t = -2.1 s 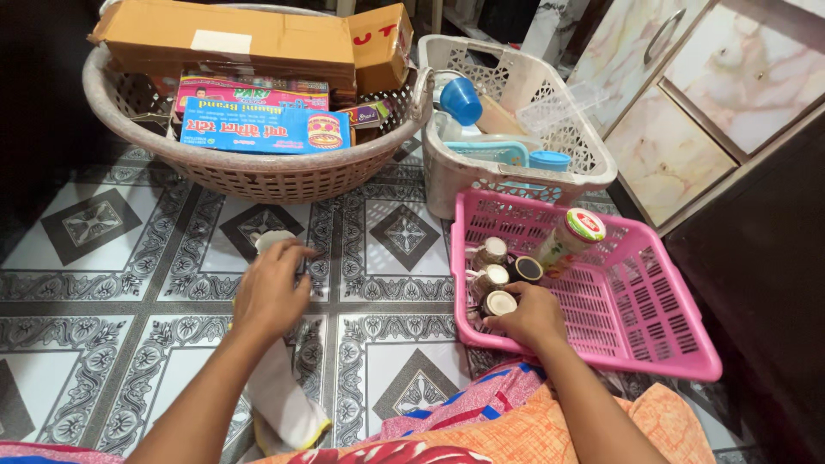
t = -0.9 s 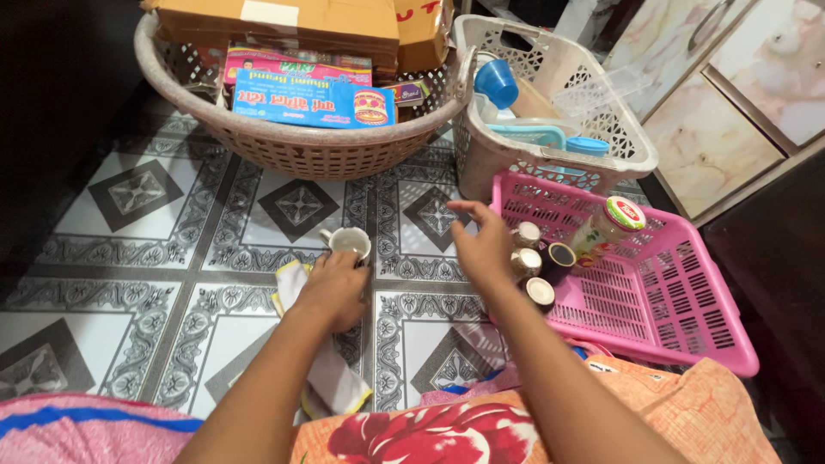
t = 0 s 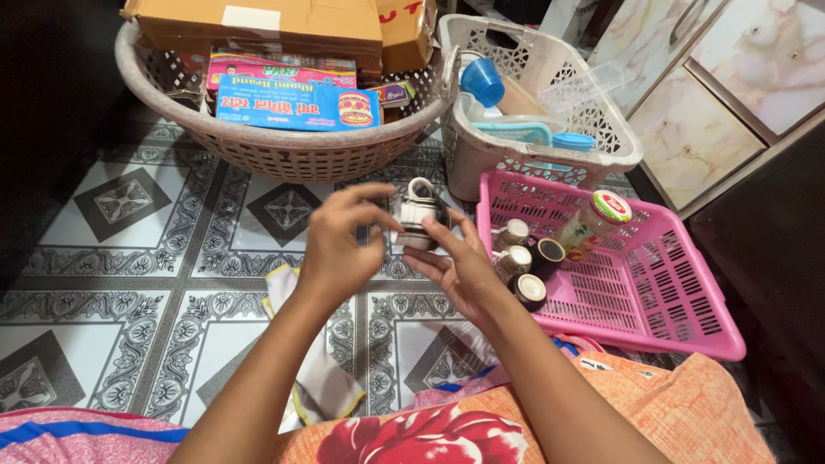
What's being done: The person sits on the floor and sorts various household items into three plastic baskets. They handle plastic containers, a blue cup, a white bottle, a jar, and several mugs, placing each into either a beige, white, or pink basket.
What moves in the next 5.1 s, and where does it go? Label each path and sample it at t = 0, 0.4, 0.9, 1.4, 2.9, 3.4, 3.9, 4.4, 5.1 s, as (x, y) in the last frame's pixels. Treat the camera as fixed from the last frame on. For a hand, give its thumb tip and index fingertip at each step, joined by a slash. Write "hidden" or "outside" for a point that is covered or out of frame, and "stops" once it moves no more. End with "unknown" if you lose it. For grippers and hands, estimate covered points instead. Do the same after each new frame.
black and white striped mug: (416, 217) (394, 218) (442, 204) (599, 252) (590, 272) (539, 266) stops
pink plastic basket: (606, 268) (606, 268) (606, 268) (606, 268) (487, 259) (439, 257) (438, 254) (443, 254) (451, 268)
white cloth with yellow trim: (317, 363) (317, 363) (317, 363) (317, 363) (317, 363) (317, 363) (234, 300) (40, 299) (758, 269)
left hand: (377, 230)/(396, 224) (369, 196)/(373, 198) (401, 214)/(387, 190) (414, 251)/(418, 227) (384, 289)/(378, 241) (277, 270)/(276, 260) (234, 291)/(221, 285) (112, 294)/(91, 284) (685, 238)/(705, 221)
right hand: (431, 223)/(434, 212) (387, 248)/(403, 191) (421, 227)/(453, 179) (579, 264)/(607, 234) (569, 265)/(616, 263) (524, 266)/(555, 258) (530, 265)/(560, 256) (525, 261)/(548, 254) (507, 276)/(530, 248)

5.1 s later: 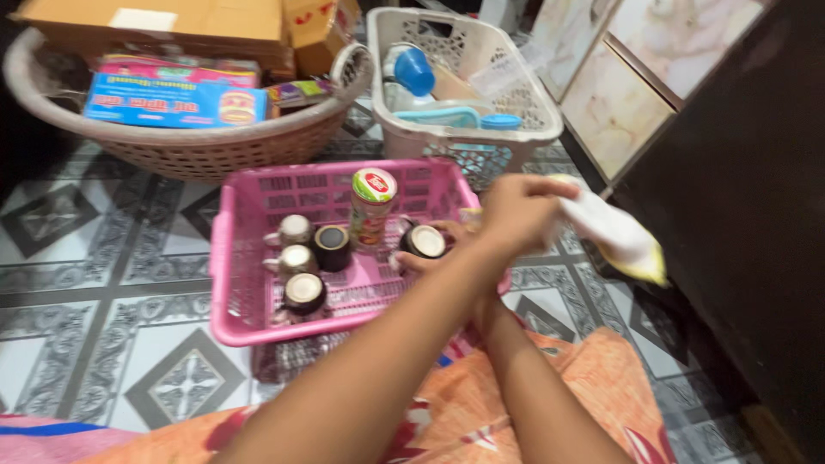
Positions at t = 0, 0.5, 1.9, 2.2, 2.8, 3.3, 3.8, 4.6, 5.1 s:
black and white striped mug: (421, 245) (427, 246) (405, 255) (425, 255) (434, 251) (437, 257) (406, 250) (313, 258) (348, 270)
pink plastic basket: (351, 253) (351, 253) (306, 258) (332, 251) stops
white cloth with yellow trim: (606, 229) (695, 438) stops
left hand: (558, 207)/(576, 190) (584, 267)/(611, 253) (194, 284)/(194, 239) (230, 278)/(227, 229) (234, 269)/(245, 229) (244, 270)/(255, 233) (253, 268)/(263, 229) (269, 285)/(267, 262) (270, 284)/(268, 262)
right hand: (398, 257)/(426, 229) (408, 256)/(437, 232) (391, 271)/(414, 240) (412, 270)/(433, 245) (426, 262)/(448, 242) (421, 278)/(439, 244) (398, 276)/(409, 230) (307, 290)/(312, 240) (349, 294)/(348, 248)

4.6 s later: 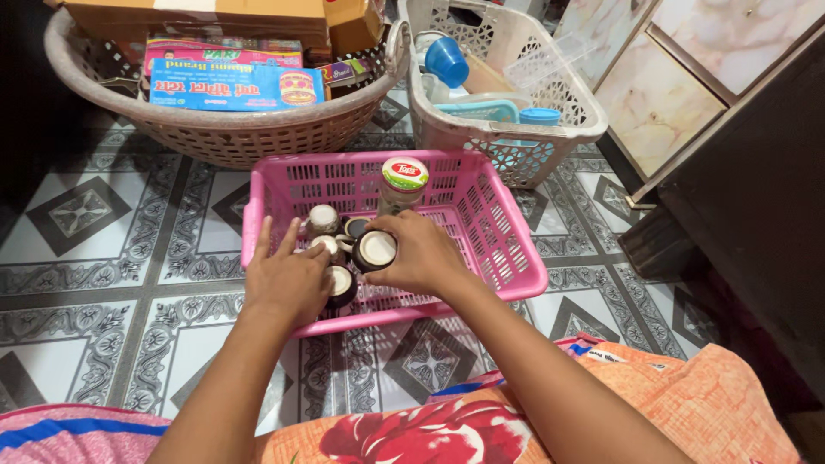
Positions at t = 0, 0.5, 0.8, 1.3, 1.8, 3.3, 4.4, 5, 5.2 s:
black and white striped mug: (375, 250) (405, 263) (395, 268) stops
left hand: (326, 278)/(320, 254) (329, 278)/(323, 255) (331, 286)/(329, 272) (375, 304)/(385, 284) (413, 444)/(391, 433) (363, 239)/(356, 188) (395, 200)/(385, 138) (400, 165)/(377, 120) (396, 160)/(375, 114)
right hand: (370, 284)/(372, 231) (407, 288)/(403, 240) (395, 295)/(393, 245) (425, 275)/(416, 255) (425, 438)/(423, 422) (404, 229)/(397, 187) (440, 192)/(456, 135) (447, 163)/(459, 113) (447, 159)/(458, 112)

